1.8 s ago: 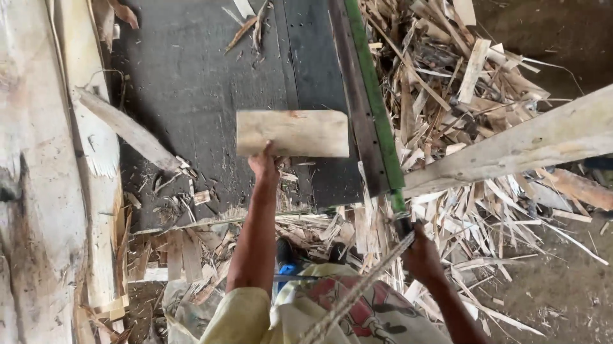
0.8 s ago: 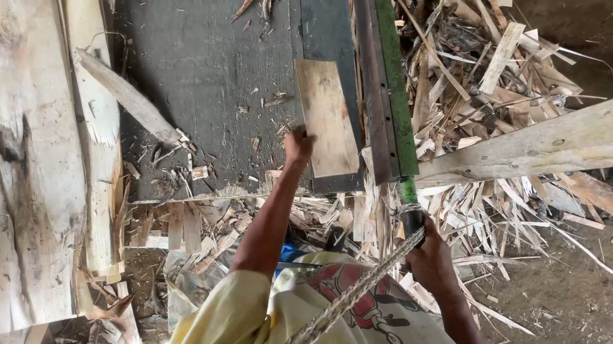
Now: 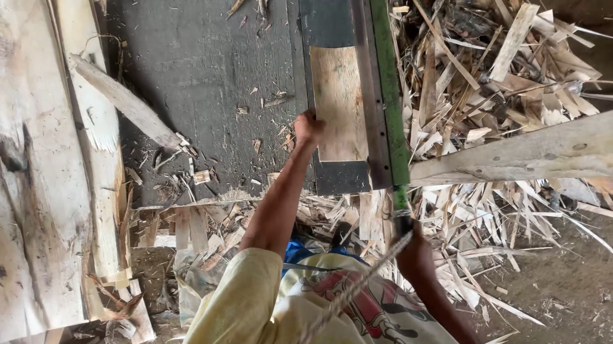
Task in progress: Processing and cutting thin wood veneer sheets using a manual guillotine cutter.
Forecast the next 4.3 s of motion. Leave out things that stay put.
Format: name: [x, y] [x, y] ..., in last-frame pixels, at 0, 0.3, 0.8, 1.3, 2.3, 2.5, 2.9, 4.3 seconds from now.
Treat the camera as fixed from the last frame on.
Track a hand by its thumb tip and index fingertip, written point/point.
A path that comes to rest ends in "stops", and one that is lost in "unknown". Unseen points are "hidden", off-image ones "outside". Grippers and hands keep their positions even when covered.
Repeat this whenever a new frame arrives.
green guillotine blade lever: [383, 96] [372, 94] [360, 91] [334, 75] stops
small rectangular veneer piece: [339, 104] [322, 105] [218, 133] [241, 218] hidden hidden hidden hidden
left hand: [319, 124]/[320, 116] [305, 127]/[306, 121] [239, 157]/[228, 155] [222, 229]/[219, 216] [151, 263]/[120, 252] [150, 267]/[118, 255] [156, 263]/[130, 247] [72, 212]/[54, 212]
right hand: [398, 235]/[407, 223] [386, 236]/[396, 221] [390, 253]/[403, 237] [315, 266]/[347, 245] [244, 275]/[242, 257] [222, 247]/[218, 229] [177, 170]/[176, 135] [83, 174]/[79, 165]

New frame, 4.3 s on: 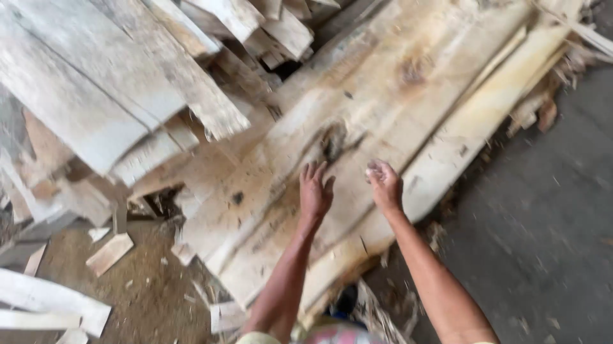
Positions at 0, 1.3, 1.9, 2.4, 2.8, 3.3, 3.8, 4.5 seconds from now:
long narrow veneer strip: hidden [341, 68] [375, 205] [418, 247] [414, 253] outside hidden hidden
large forked veneer sheet with jagged gap: [450, 153] [450, 153] [450, 153] [450, 153] [450, 153] [450, 153] [450, 153] [425, 172]
large veneer sheet with dark knots: [335, 143] [335, 143] [335, 143] [335, 143] [335, 143] [335, 143] [335, 143] [323, 149]
left hand: [332, 182]/[324, 166] [315, 148]/[297, 131] [337, 172]/[312, 157] [351, 249]/[348, 252] [360, 289]/[360, 284] [328, 268]/[328, 256] [251, 256]/[218, 242] [221, 261]/[222, 260]
right hand: [370, 173]/[373, 163] [391, 116]/[395, 105] [438, 248]/[443, 243] [414, 274]/[425, 262] [377, 287]/[378, 282] outside/[497, 337] [328, 279]/[334, 265] [403, 198]/[418, 199]

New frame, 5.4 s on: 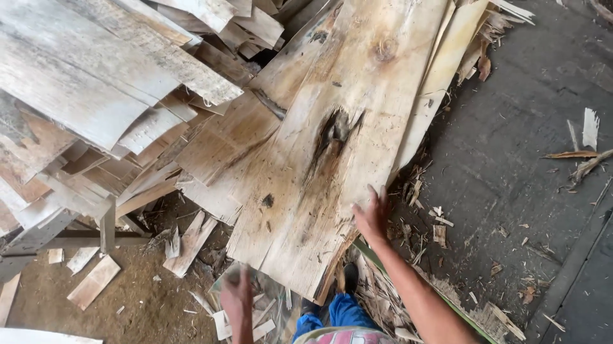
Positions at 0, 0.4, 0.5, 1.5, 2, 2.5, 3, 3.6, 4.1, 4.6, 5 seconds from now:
large forked veneer sheet with jagged gap: [421, 115] [421, 115] [421, 115] [498, 174] [485, 190] [494, 183] [492, 190] stops
large veneer sheet with dark knots: [335, 139] [332, 130] [329, 131] [365, 134] [374, 140] [374, 140] [374, 140] [374, 140] [381, 136] [375, 136] [369, 138]
left hand: [249, 267]/[240, 277] [244, 236]/[243, 233] [245, 234]/[243, 229] [343, 269]/[327, 232] [321, 260]/[305, 229] [311, 259]/[308, 230] [343, 250]/[337, 215] [355, 218]/[350, 191] [360, 221]/[351, 189] [347, 215]/[334, 189] [306, 209]/[284, 192]
right hand: [352, 204]/[372, 184] [315, 214]/[324, 197] [302, 203]/[313, 187] [507, 254]/[504, 253] [476, 278]/[475, 271] [461, 297]/[474, 297] [379, 238]/[385, 228] [361, 213]/[372, 204] [361, 205]/[366, 204] [356, 204]/[368, 203] [354, 206]/[366, 202]

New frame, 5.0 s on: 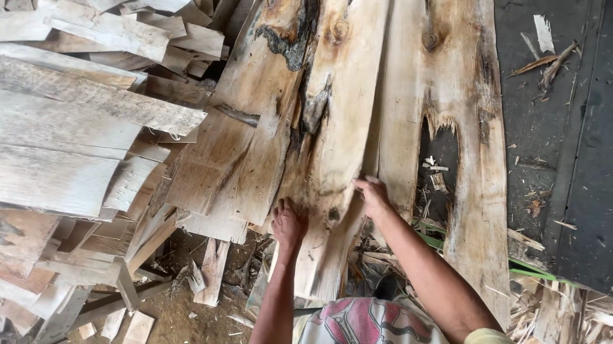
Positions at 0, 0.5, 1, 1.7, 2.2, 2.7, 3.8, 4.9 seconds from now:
large forked veneer sheet with jagged gap: [466, 124] [466, 124] [466, 124] [466, 124] [466, 124] [471, 141] [471, 127] [475, 123]
large veneer sheet with dark knots: [340, 115] [346, 111] [395, 112] [400, 124] [386, 129] [344, 140] [343, 140] [334, 139]
left hand: [308, 204]/[281, 196] [303, 199]/[303, 203] [356, 212]/[362, 213] [301, 209]/[303, 202] [285, 206]/[286, 205] [247, 233]/[235, 226] [330, 185]/[329, 178] [340, 188]/[333, 179]
right hand: [353, 184]/[363, 175] [356, 183]/[362, 168] [376, 188]/[370, 179] [407, 199]/[405, 204] [390, 197]/[387, 192] [457, 253]/[490, 246] [480, 243]/[486, 238] [491, 225]/[492, 222]

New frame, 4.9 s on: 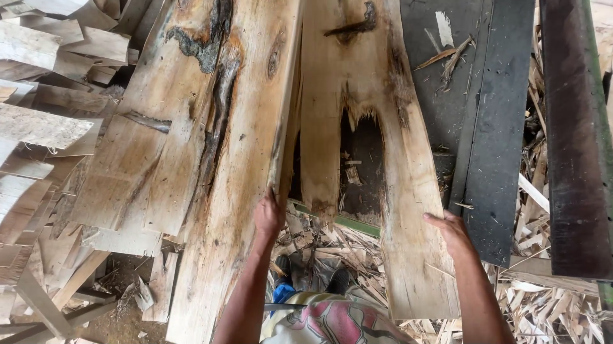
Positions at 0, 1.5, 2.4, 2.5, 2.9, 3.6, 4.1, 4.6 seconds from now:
large forked veneer sheet with jagged gap: [395, 119] [399, 112] [431, 147] [435, 146] [478, 156] [551, 190] [461, 201] [457, 175]
large veneer sheet with dark knots: [263, 143] [240, 143] [259, 146] [263, 152] [269, 158] stops
left hand: [279, 192]/[272, 183] [256, 192]/[262, 192] [268, 193]/[255, 178] [274, 198]/[264, 178] [336, 219]/[326, 199] [510, 239]/[500, 226] [377, 202]/[405, 227] [360, 225]/[361, 220]
right hand: [423, 216]/[426, 212] [443, 206]/[458, 204] [436, 248]/[448, 239] [439, 247]/[446, 234] [487, 264]/[499, 257] [534, 297]/[561, 293] [383, 237]/[394, 227] [421, 284]/[423, 271]

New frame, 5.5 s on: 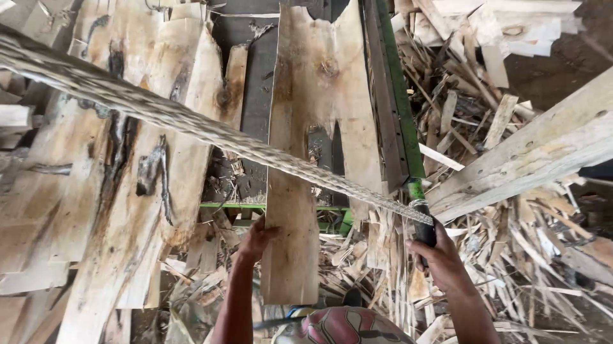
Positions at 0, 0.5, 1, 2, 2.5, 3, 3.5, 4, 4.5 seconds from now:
green guillotine blade lever: [394, 91] [389, 89] [387, 96] [382, 98] [376, 111] [381, 114] [378, 111] [388, 109] [386, 105]
large forked veneer sheet with jagged gap: [306, 129] [303, 114] [304, 112] [303, 127] [303, 123] [307, 124] [307, 115] [299, 122] [291, 128]
left hand: [280, 230]/[279, 215] [271, 229]/[273, 213] [270, 223]/[269, 206] [281, 215]/[276, 205] [277, 217]/[279, 210] [280, 219]/[283, 208] [282, 216]/[281, 207] [260, 217]/[264, 206] [268, 223]/[251, 215]
right hand: [408, 243]/[421, 217] [412, 242]/[424, 230] [410, 238]/[421, 219] [402, 232]/[416, 208] [391, 244]/[413, 224] [390, 245]/[403, 234] [386, 251]/[397, 237] [401, 243]/[412, 232] [400, 230]/[405, 228]

